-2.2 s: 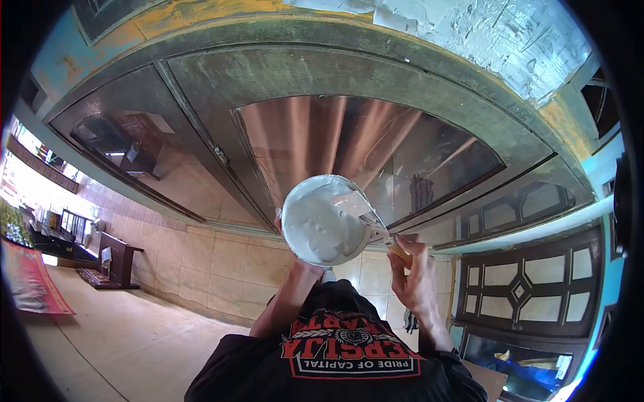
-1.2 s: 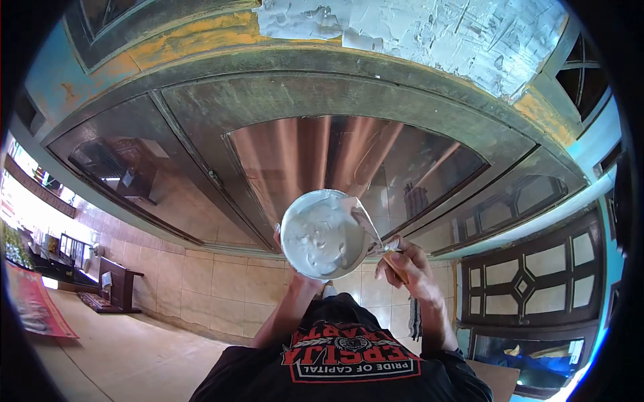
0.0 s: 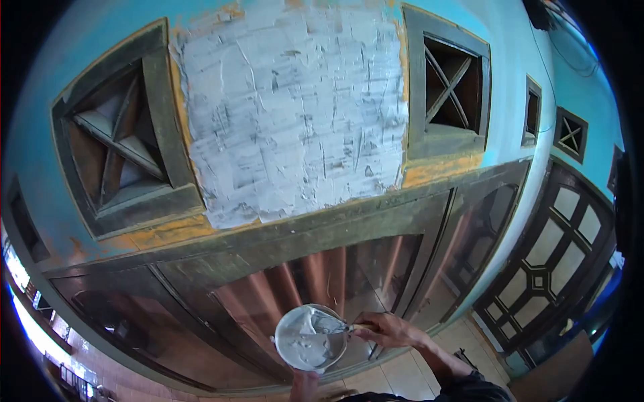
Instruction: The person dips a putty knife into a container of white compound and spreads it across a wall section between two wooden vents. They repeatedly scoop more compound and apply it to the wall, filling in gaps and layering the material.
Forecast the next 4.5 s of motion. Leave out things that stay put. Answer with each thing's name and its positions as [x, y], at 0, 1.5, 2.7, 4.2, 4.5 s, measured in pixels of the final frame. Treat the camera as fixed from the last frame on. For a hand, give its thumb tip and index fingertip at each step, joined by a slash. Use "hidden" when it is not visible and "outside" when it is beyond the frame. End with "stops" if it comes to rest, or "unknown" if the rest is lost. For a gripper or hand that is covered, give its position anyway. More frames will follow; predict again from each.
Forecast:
putty knife with yellow handle: [344, 327] [340, 334] [340, 31] [378, 54] [373, 90]
left hand: [273, 342]/[299, 318] [266, 342]/[299, 316] [276, 333]/[314, 314] [271, 333]/[315, 309] [264, 338]/[310, 312]
right hand: [356, 334]/[356, 331] [349, 342]/[361, 335] [346, 41]/[347, 55] [393, 68]/[389, 87] [396, 108]/[377, 119]

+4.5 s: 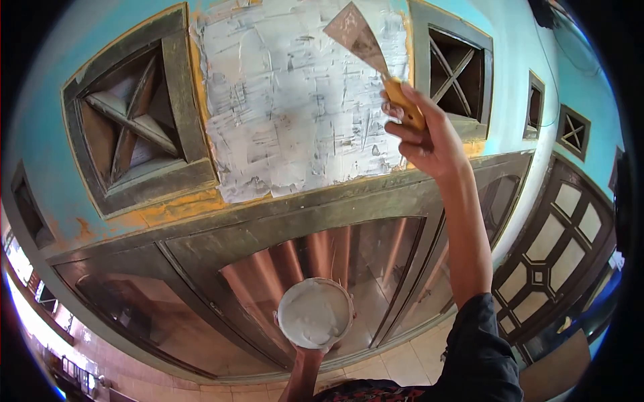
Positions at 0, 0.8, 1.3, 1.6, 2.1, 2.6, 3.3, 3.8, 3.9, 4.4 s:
round tub of white compound: [314, 314] [316, 325] [318, 329] [323, 328] [318, 326] [317, 322] [314, 314] [317, 315] stops
putty knife with yellow handle: [382, 70] [371, 300] [366, 300] [345, 321] [346, 311] [344, 298] [343, 302] [342, 299] [347, 303] [347, 301]
left hand: [271, 314]/[316, 288] [272, 325]/[300, 303] [273, 330]/[305, 307] [282, 330]/[309, 311] [276, 331]/[305, 308] [274, 326]/[300, 304] [273, 318]/[297, 298] [277, 312]/[302, 294] [277, 316]/[301, 297] [278, 321]/[303, 302]
right hand: [403, 86]/[386, 97] [392, 298]/[386, 290] [385, 294]/[380, 288] [357, 323]/[351, 314] [361, 315]/[358, 304] [371, 295]/[372, 291] [363, 308]/[359, 300] [362, 307]/[359, 299] [366, 309]/[363, 299] [371, 309]/[365, 296]

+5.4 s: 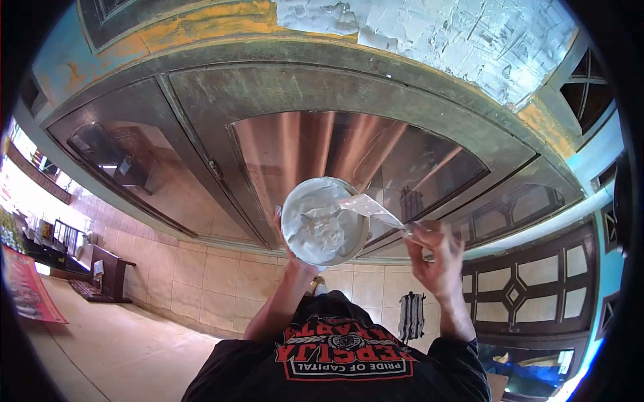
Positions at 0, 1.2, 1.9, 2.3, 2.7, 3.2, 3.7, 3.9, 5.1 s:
round tub of white compound: [325, 222] [329, 233] [326, 232] [329, 236] [329, 238] [334, 241] [326, 230] [323, 224] [326, 224]
putty knife with yellow handle: [394, 221] [378, 229] [388, 222] [391, 209] [392, 208] [379, 214] [394, 199] [387, 206] [396, 215]
left hand: [275, 214]/[310, 197] [280, 216]/[323, 204] [277, 218]/[324, 200] [279, 217]/[324, 204] [281, 217]/[327, 206] [285, 220]/[333, 211] [273, 214]/[315, 200] [272, 211]/[310, 196] [276, 207]/[317, 194]
right hand: [400, 240]/[409, 229] [401, 236]/[389, 222] [415, 227]/[403, 214] [418, 215]/[409, 199] [411, 205]/[407, 197] [398, 211]/[392, 202] [414, 210]/[410, 197] [404, 214]/[403, 205] [419, 217]/[405, 225]

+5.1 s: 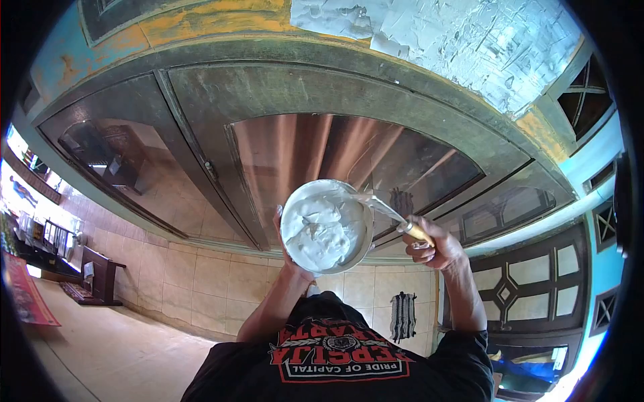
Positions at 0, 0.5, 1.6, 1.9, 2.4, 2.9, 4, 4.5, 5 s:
round tub of white compound: [326, 227] [325, 224] [333, 194] [360, 198] [347, 201] [349, 203] [343, 206] stops
putty knife with yellow handle: [396, 218] [400, 219] [409, 200] [506, 114] hidden hidden hidden hidden hidden
left hand: [275, 210]/[316, 197] [274, 209]/[315, 196] [272, 182]/[322, 165] [300, 170]/[380, 161] [295, 206]/[319, 164] [300, 201]/[320, 163] [295, 203]/[317, 169] [331, 223]/[297, 172] [326, 229]/[302, 173]
right hand: [419, 220]/[405, 228] [414, 230]/[401, 236] [424, 218]/[423, 206] [526, 148]/[505, 132] unknown

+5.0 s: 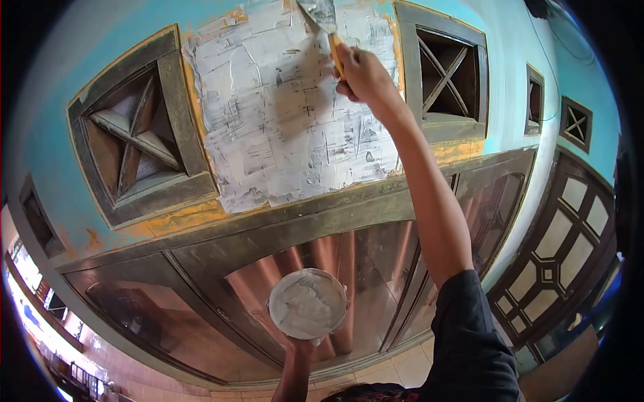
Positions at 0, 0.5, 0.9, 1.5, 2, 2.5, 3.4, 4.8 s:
round tub of white compound: [307, 304] [307, 305] [309, 307] [302, 311] [295, 313] [299, 312] [300, 318] [292, 319]
putty knife with yellow handle: [332, 32] [349, 34] [361, 40] [324, 39] [333, 62] [359, 111] [343, 160] [280, 78]
left hand: [301, 320]/[277, 293] [279, 321]/[281, 292] [287, 317]/[282, 294] [255, 332]/[281, 298] [261, 319]/[289, 295] [260, 315]/[292, 293] [255, 321]/[285, 293] [265, 339]/[260, 315]
right hand: [337, 45]/[330, 63] [360, 48]/[354, 71] [366, 53]/[358, 71] [329, 54]/[328, 80] [340, 78]/[338, 104] [367, 134]/[364, 155] [350, 180]/[347, 193] [288, 104]/[296, 126]

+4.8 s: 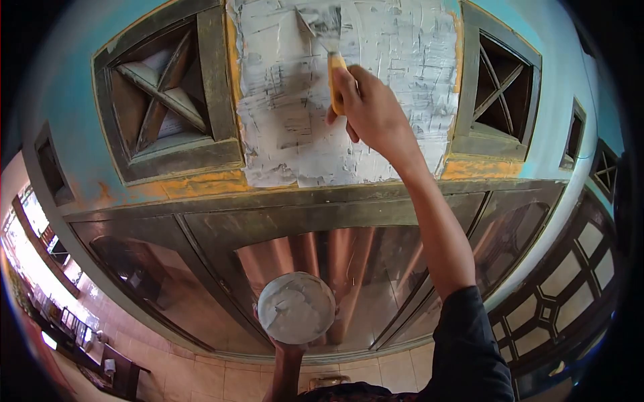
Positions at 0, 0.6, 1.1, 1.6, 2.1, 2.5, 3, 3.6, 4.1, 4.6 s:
round tub of white compound: [296, 308] [287, 312] [289, 310] [287, 312] [284, 313] [279, 312] [284, 313] [292, 309] [284, 315] [278, 314]
putty knife with yellow handle: [333, 50] [342, 123] [308, 132] [307, 116] [297, 137] [309, 99] [357, 69] [348, 73] [330, 73] [334, 65]
left hand: [264, 323]/[264, 297] [249, 318]/[285, 290] [251, 316]/[271, 291] [250, 316]/[264, 293] [244, 329]/[259, 304] [242, 326]/[260, 295] [260, 327]/[257, 294] [270, 327]/[269, 294] [256, 331]/[262, 302] [250, 333]/[252, 304]
right hand: [339, 80]/[342, 106] [347, 138]/[346, 158] [314, 150]/[316, 164] [310, 139]/[315, 154] [300, 166]/[306, 173] [313, 136]/[317, 147] [358, 102]/[356, 124] [354, 100]/[353, 124] [336, 104]/[337, 126] [339, 95]/[339, 116]

